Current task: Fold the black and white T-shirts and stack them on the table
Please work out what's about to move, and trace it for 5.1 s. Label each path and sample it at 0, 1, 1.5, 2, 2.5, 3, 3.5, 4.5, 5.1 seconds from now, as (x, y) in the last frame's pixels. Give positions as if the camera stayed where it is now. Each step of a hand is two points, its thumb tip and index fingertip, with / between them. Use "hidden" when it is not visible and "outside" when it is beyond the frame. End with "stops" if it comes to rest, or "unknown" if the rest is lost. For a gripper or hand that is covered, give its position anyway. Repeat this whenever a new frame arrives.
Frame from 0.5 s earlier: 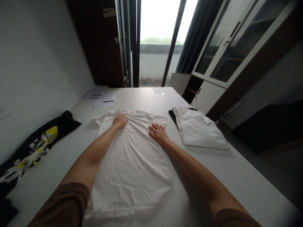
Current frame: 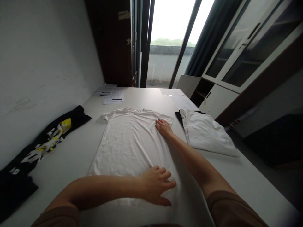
left hand: (172, 207)/(175, 183) (174, 207)/(174, 196) (177, 202)/(173, 195) (174, 195)/(173, 193) (176, 194)/(176, 194) (172, 193)/(176, 194) (172, 197)/(176, 198) (169, 198)/(175, 197) (169, 197)/(172, 196)
right hand: (156, 125)/(156, 121) (168, 121)/(171, 119) (173, 119)/(175, 116) (170, 120)/(168, 117) (171, 121)/(170, 118) (172, 121)/(171, 119) (170, 123)/(167, 121) (170, 122)/(169, 119) (167, 123)/(166, 119)

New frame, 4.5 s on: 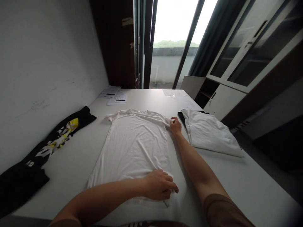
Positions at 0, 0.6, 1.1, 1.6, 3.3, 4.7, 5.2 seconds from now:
white T-shirt: (135, 151) (135, 151) (135, 151) (134, 151) (125, 153) stops
left hand: (170, 194)/(176, 193) (169, 193)/(172, 192) (172, 196)/(170, 192) (167, 188)/(165, 187) (119, 188)/(125, 183) (142, 204)/(152, 191) (146, 212)/(156, 190)
right hand: (172, 122)/(171, 119) (169, 123)/(168, 119) (170, 123)/(167, 122) (167, 122)/(164, 118) (127, 115)/(127, 111) (141, 115)/(142, 112) (139, 130)/(139, 124)

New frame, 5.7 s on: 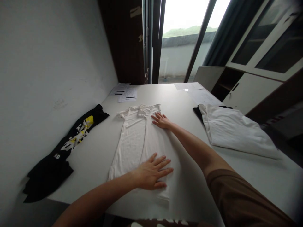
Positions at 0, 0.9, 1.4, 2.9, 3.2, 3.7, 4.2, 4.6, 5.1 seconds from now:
white T-shirt: (141, 146) (142, 147) (141, 148) (146, 142) (150, 144) (152, 144) (150, 142) stops
left hand: (168, 188)/(174, 171) (125, 140)/(127, 135) (121, 138)/(123, 134) (131, 160)/(131, 158) (139, 173)/(142, 167) (153, 189)/(156, 185) (152, 181)/(155, 175) (149, 177)/(152, 172) (149, 175)/(152, 171)
right hand: (153, 122)/(152, 116) (149, 114)/(149, 112) (122, 114)/(119, 109) unknown

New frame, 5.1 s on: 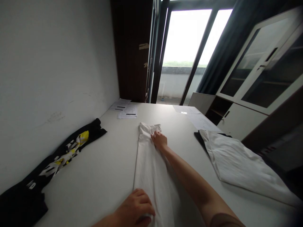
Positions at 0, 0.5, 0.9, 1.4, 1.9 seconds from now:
left hand: (150, 224)/(154, 217) (152, 214)/(159, 207) (153, 214)/(161, 207) (154, 213)/(160, 205) (155, 212)/(159, 205)
right hand: (152, 135)/(154, 134) (149, 137)/(151, 131) (140, 136)/(138, 132) (140, 133)/(142, 128) (142, 132)/(144, 127)

